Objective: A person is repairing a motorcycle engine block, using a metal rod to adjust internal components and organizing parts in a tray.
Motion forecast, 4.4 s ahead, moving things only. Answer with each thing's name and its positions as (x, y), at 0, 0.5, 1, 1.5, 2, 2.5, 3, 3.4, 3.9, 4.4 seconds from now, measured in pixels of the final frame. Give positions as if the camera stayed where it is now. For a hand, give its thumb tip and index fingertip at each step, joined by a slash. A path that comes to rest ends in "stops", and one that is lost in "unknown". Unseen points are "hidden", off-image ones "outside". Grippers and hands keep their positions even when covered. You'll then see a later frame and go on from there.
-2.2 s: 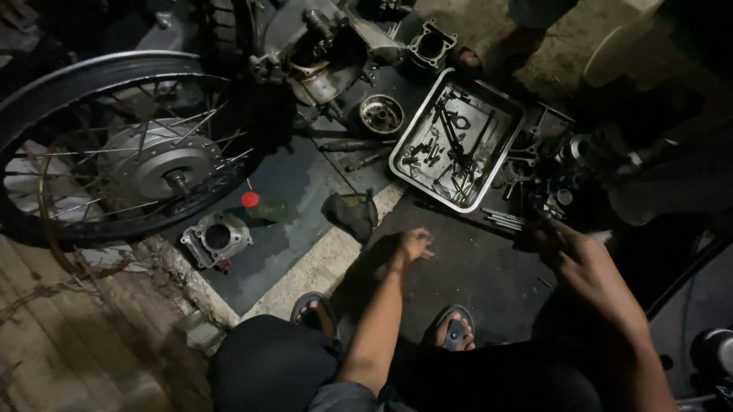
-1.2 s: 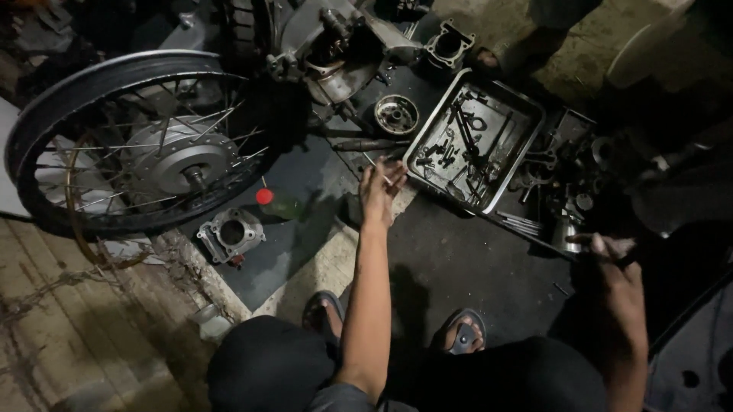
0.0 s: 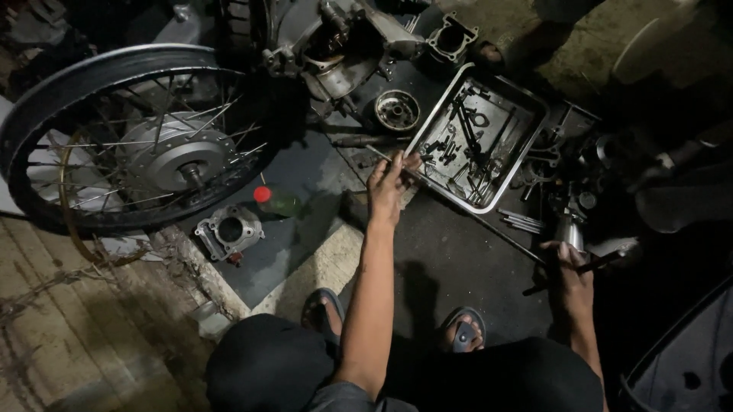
long black T-handle socket wrench: (481, 221) (448, 206) (391, 168) (387, 163) (387, 161) (377, 156) (371, 149) (381, 162) (386, 152) (384, 155)
silver bolt: (379, 153) (367, 123) (325, 92) (325, 92) (325, 92) (325, 93) (323, 86) hidden hidden hidden
left hand: (398, 157)/(399, 153) (383, 137)/(376, 127) (340, 113)/(335, 111) (340, 108)/(332, 103) (342, 110)/(336, 103) (347, 120)/(348, 113) (371, 142)/(375, 138) (372, 137)/(369, 141) (375, 137)/(380, 135) (377, 141)/(374, 141)
right hand: (561, 246)/(543, 245) (496, 259)/(491, 242) (430, 216)/(423, 202) (420, 207)/(415, 193) (419, 200)/(414, 186) (400, 190)/(398, 176) (405, 185)/(395, 188) (439, 180)/(466, 175) (418, 183)/(410, 209) (438, 206)/(447, 187)

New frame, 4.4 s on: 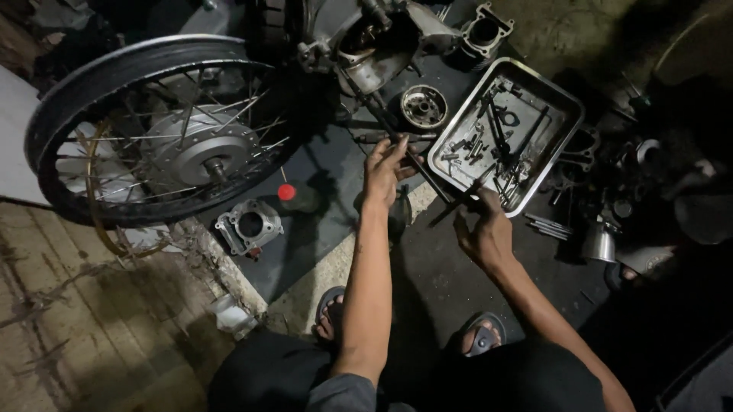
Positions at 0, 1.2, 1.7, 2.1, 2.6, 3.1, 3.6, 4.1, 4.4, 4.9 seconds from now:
long black T-handle socket wrench: (412, 154) (411, 158) (425, 177) (428, 185) (429, 178) (434, 188) (461, 194) (441, 164) (465, 182) (448, 207)
silver bolt: hidden hidden hidden hidden hidden hidden (412, 124) (380, 98) (420, 109) (382, 174)
left hand: (405, 139)/(401, 139) (432, 190)/(437, 187) (436, 193)/(438, 189) (442, 197)/(443, 191) (442, 197)/(442, 193) (443, 187)/(423, 174) (440, 162)/(459, 160) (420, 144)/(437, 141) (435, 146)/(454, 145) (391, 165)/(394, 164)
right hand: (467, 209)/(479, 190) (366, 82)/(355, 51) (366, 84)/(355, 53) (361, 85)/(358, 66) (374, 91)/(361, 71) (398, 138)/(393, 98) (450, 211)/(460, 196) (503, 254)/(490, 198) (488, 222)/(481, 210) (491, 249)/(481, 242)

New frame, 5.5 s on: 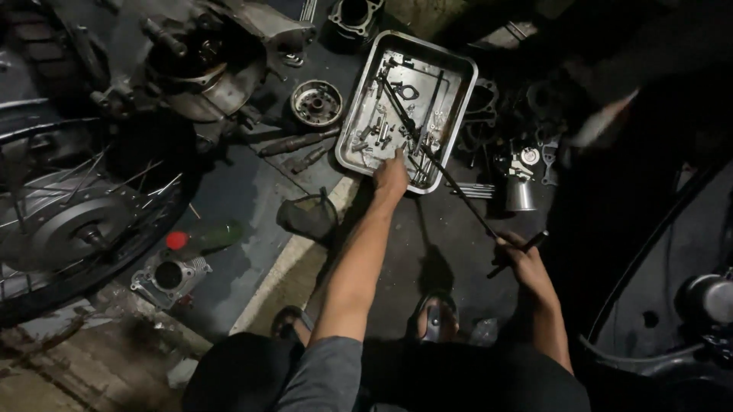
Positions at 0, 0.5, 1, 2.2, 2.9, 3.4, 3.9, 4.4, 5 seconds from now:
long black T-handle socket wrench: (460, 195) (462, 194) (469, 189) (496, 195) (479, 182) (433, 194) (411, 195) (397, 185) (378, 167)
long silver bolt: hidden hidden hidden hidden hidden (315, 103) (299, 102) (259, 63) (218, 36)
left hand: (402, 164)/(396, 153) (423, 163)/(423, 155) (425, 159)/(416, 150) (431, 161)/(431, 157) (379, 134)/(374, 125) (346, 127)/(336, 106) (342, 132)/(325, 106) (311, 108)/(305, 88) (275, 78)/(269, 62)
right hand: (503, 246)/(495, 235) (502, 246)/(495, 238) (512, 240)/(504, 231) (516, 237)/(511, 235) (519, 236)/(511, 226) (506, 253)/(493, 239) (484, 254)/(472, 244) (468, 249)/(460, 234) (457, 230)/(446, 213)

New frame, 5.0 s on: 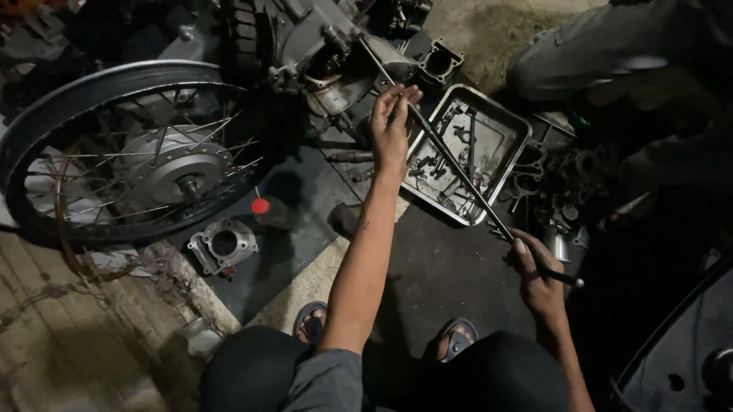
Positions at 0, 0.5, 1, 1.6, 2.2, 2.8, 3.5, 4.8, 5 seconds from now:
long black T-handle socket wrench: (463, 179) (461, 173) (442, 146) (448, 132) (444, 132) (441, 132) (446, 135) (446, 133) (454, 133)
left hand: (403, 97)/(401, 86) (399, 94)/(397, 81) (389, 75)/(378, 64) (453, 135)/(458, 128) (446, 125)/(446, 129) (440, 117)/(444, 124) (438, 115)/(441, 121) (428, 108)/(431, 114) (431, 102)/(434, 110)
right hand: (519, 245)/(509, 231) (518, 242)/(509, 228) (489, 208)/(479, 192) (510, 163)/(474, 164) (485, 221)/(485, 207) (482, 254)/(472, 224) (500, 252)/(484, 214) (482, 258)/(461, 240) (519, 211)/(510, 169)

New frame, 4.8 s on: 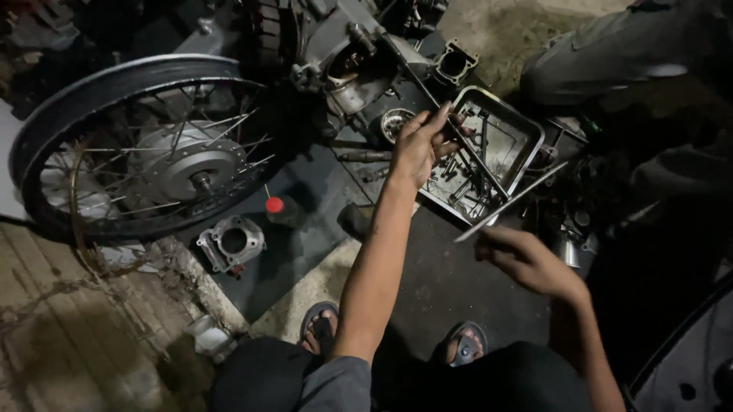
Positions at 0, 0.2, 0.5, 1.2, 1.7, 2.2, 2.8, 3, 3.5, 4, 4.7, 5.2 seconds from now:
long black T-handle socket wrench: (459, 135) (467, 135) (470, 135) (460, 141) (473, 153) (460, 142) (464, 161) (477, 170) (473, 176) (482, 184) (481, 175) (474, 138)
left hand: (442, 110)/(444, 115) (446, 103)/(448, 111) (444, 102)/(447, 108) (438, 106)/(439, 113) (455, 121)/(453, 120) (446, 115)/(442, 102) (518, 140)/(551, 138) (573, 138)/(614, 135) (499, 63)/(511, 56) (453, 73)/(457, 64) unknown
right hand: (493, 261)/(473, 243) (532, 215)/(524, 172) (526, 226)/(522, 195) (520, 232)/(530, 172) (500, 207)/(494, 198) (489, 185)/(478, 183) (530, 192)/(510, 211) (531, 192)/(516, 217) (524, 197)/(510, 211) (524, 203)/(512, 204) (531, 193)/(517, 196) (516, 189)/(507, 174)

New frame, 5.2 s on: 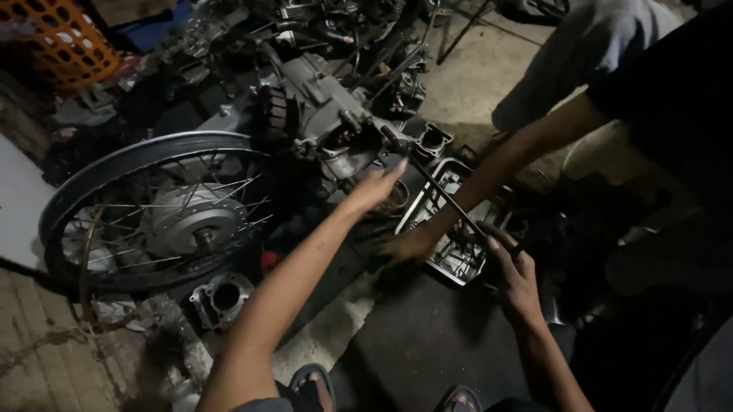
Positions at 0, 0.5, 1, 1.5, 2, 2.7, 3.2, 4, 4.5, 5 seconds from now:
long black T-handle socket wrench: (444, 196) (428, 191) (427, 192) (423, 190) (429, 192) (435, 193) (445, 195) (445, 201) (444, 202) (440, 195)
left hand: (404, 164)/(397, 180) (389, 146)/(393, 147) (389, 145)/(392, 147) (390, 144)/(395, 146) (400, 147)/(404, 149) (431, 176)/(428, 177) stops
right hand: (483, 239)/(476, 226) (465, 241)/(459, 225) (462, 242)/(456, 225) (456, 240)/(447, 222) (463, 236)/(451, 216) (519, 231)/(562, 210) (461, 258)/(464, 280) (479, 283)/(467, 261) (482, 252)/(471, 239) (478, 258)/(475, 245)

